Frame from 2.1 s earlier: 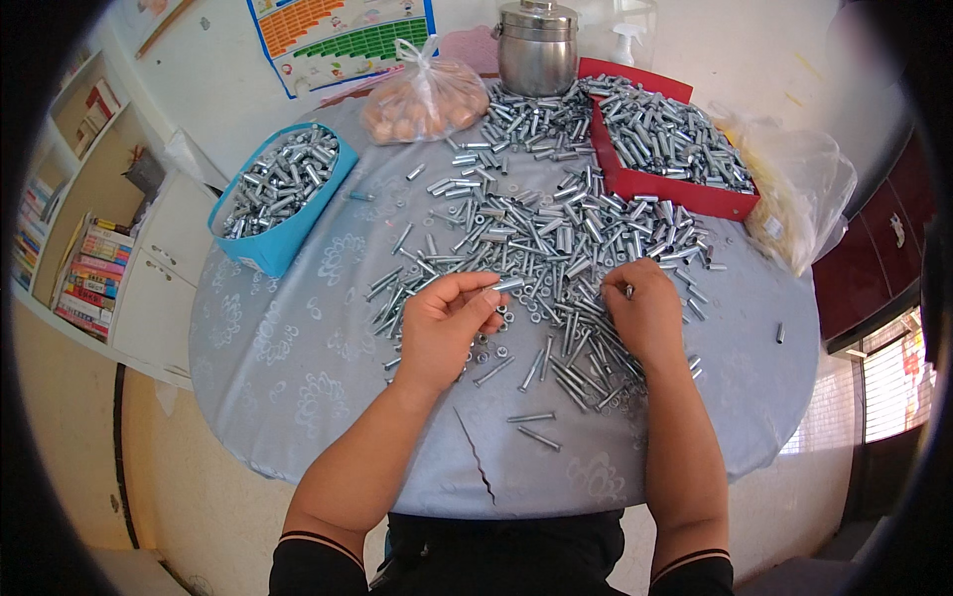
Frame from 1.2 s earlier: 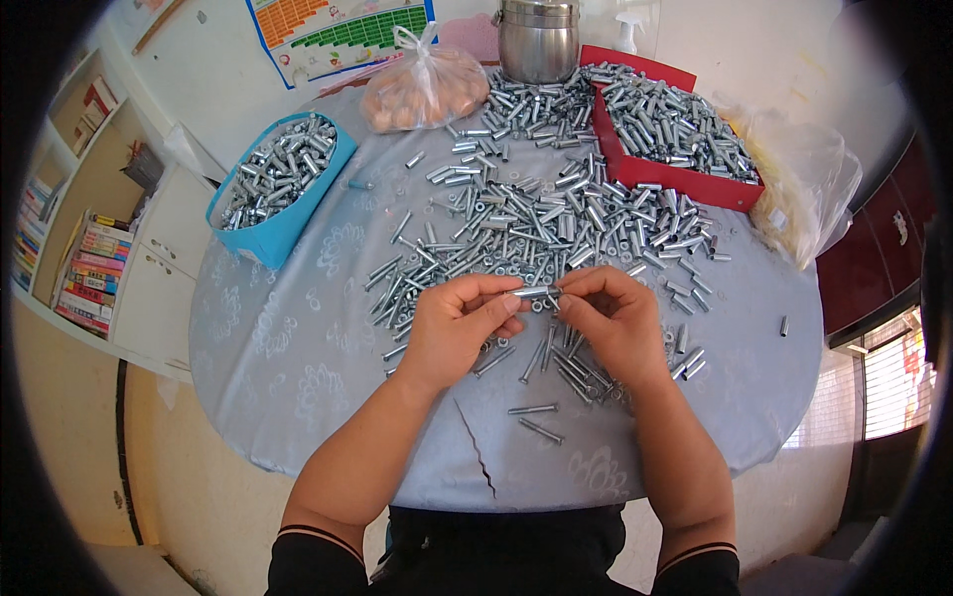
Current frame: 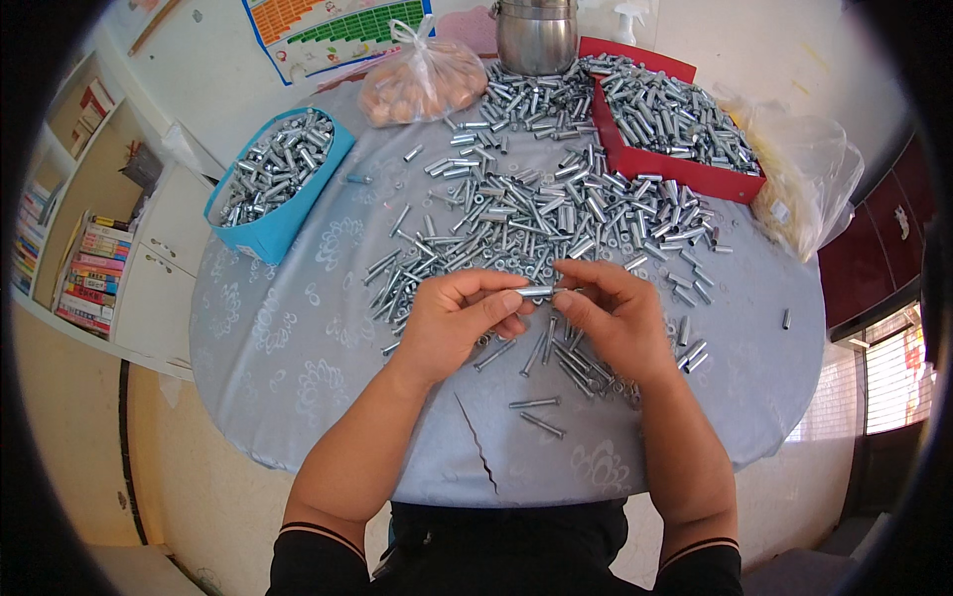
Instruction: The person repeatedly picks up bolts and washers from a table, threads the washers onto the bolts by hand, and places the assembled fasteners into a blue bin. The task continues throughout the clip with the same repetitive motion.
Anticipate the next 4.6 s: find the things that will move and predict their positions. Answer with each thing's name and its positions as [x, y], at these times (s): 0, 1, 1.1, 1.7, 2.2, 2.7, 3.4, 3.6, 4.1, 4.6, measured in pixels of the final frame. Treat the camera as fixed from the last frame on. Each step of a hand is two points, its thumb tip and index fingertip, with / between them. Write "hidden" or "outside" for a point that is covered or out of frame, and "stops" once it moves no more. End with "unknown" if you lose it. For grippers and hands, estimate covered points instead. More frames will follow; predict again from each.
flat steel washer: [554, 292] [543, 276] [543, 276] [551, 289] [555, 297] [559, 298] [562, 293] [560, 295] [559, 300] [541, 282]
small spring washer: hidden hidden [577, 380] [571, 294] [564, 297] [567, 299] [572, 291] [569, 291] [563, 300] hidden
right hand: [559, 306]/[558, 285] [596, 373]/[587, 373] [596, 381]/[587, 381] [579, 297]/[579, 291] [573, 297]/[570, 290] [579, 295]/[568, 291] [587, 283]/[578, 282] [582, 285]/[574, 282] [574, 302]/[564, 293] [601, 285]/[603, 276]

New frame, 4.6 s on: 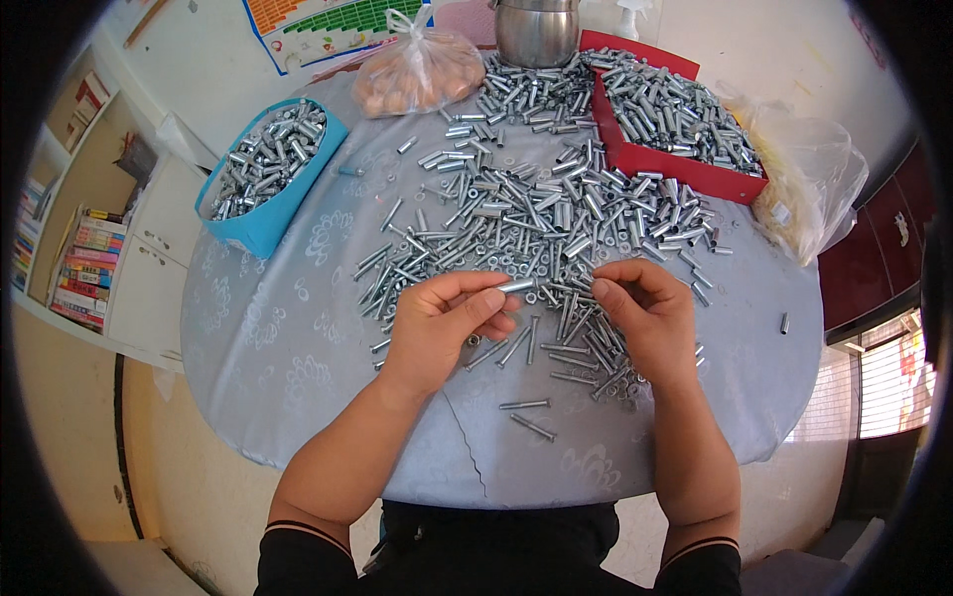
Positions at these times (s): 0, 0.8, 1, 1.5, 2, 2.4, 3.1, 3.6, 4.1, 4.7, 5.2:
steel bolt with sleeve fitted: [515, 285] [502, 274] [500, 272] [507, 282] [518, 292] [520, 300] [523, 308] stops
flat steel washer: [535, 282] [520, 270] [517, 268] [525, 278] [536, 290] [540, 298] [543, 308] stops
steel hex nut: hidden hidden hidden hidden [552, 290] [551, 298] [549, 309] stops
left hand: [493, 294]/[504, 278] [479, 285]/[487, 268] [478, 282]/[487, 266] [485, 292]/[495, 273] [497, 301]/[507, 283] [497, 305]/[508, 288] [500, 315]/[511, 297] stops
right hand: [596, 286]/[598, 277] [568, 320]/[545, 302] [556, 316]/[533, 299] [556, 312]/[547, 302] [556, 304]/[562, 289] [555, 310]/[553, 292] [567, 300]/[561, 293] [553, 320]/[556, 307] [559, 320]/[561, 304] [553, 328]/[557, 304] [556, 331]/[560, 314]

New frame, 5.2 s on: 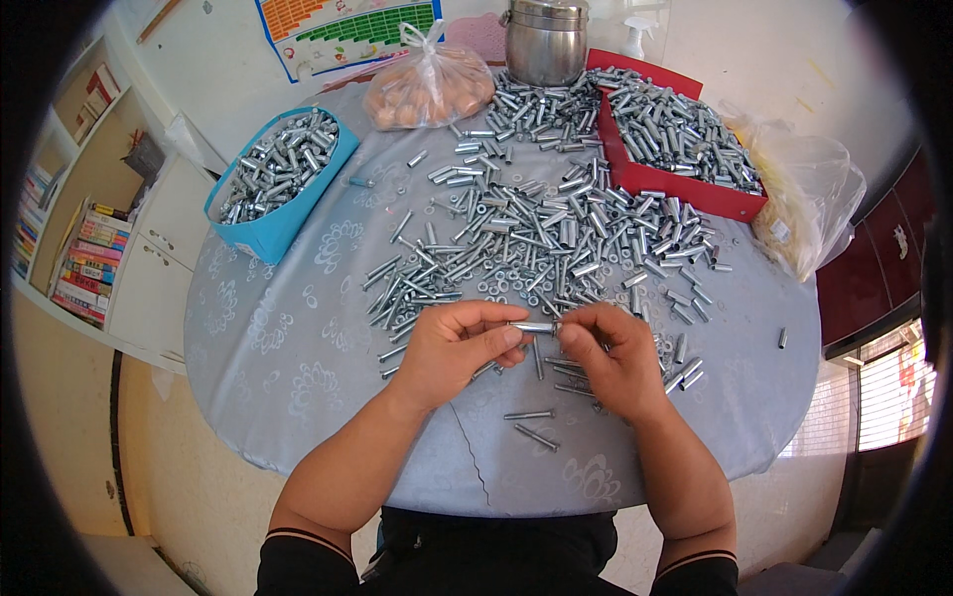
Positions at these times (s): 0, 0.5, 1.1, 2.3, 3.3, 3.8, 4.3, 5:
steel bolt with sleeve fitted: [533, 326] [533, 326] [568, 412] hidden hidden hidden hidden hidden
long steel bolt: [484, 370] [484, 370] [484, 370] [502, 367] [521, 325] [527, 330] [509, 312] [502, 302]
steel anchor sleeve: hidden hidden hidden hidden [564, 325] [541, 331] [511, 309] [504, 301]
right hand: [561, 344]/[566, 328] [562, 335]/[562, 320] [577, 394]/[573, 389] [627, 297]/[635, 290] [574, 338]/[567, 321] [561, 346]/[559, 324] [581, 320]/[579, 306] [599, 329]/[596, 320]

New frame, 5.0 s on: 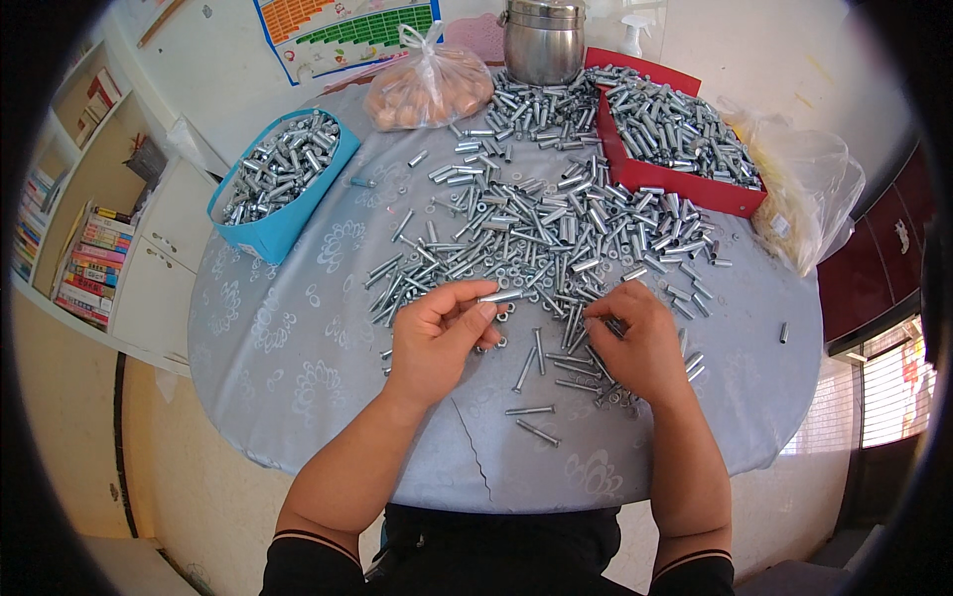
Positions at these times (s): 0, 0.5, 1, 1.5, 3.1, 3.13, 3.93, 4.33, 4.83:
long steel bolt: [502, 297] [505, 295] [517, 309] [517, 306] [532, 318] [533, 320] [520, 305] [528, 319] [528, 318]
steel anchor sleeve: [505, 297] [506, 295] [520, 308] [520, 305] [532, 319] [534, 320] [520, 305] [530, 319] [529, 319]
flat steel washer: hidden hidden hidden hidden [551, 317] [552, 319] [538, 302] [548, 319] [547, 319]
left hand: [487, 306]/[494, 286] [487, 306]/[495, 285] [501, 317]/[509, 299] [501, 315]/[508, 295] [510, 329]/[521, 307] [511, 330]/[521, 308] [497, 313]/[503, 296] [506, 326]/[514, 306] [507, 328]/[516, 308]
right hand: [600, 324]/[596, 315] [620, 380]/[614, 374] [641, 408]/[647, 389] [583, 364]/[588, 356] [560, 330]/[558, 308] [560, 331]/[558, 309] [565, 366]/[561, 358] [572, 319]/[568, 311] [568, 324]/[564, 316]

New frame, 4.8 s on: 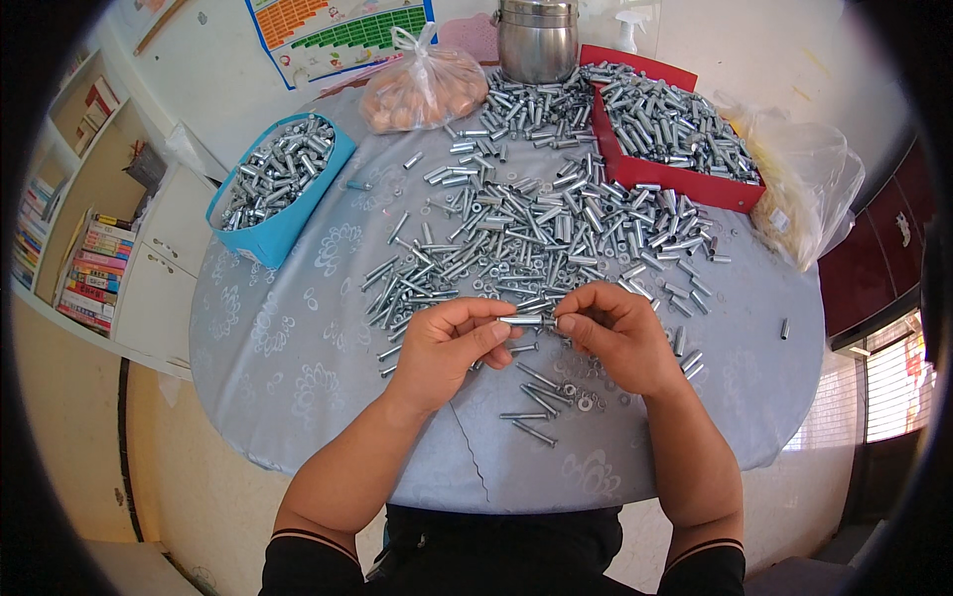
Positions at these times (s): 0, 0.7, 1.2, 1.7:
right hand: [563, 324]/[559, 316] [563, 330]/[559, 321] [576, 349]/[571, 333] [586, 389]/[577, 378]

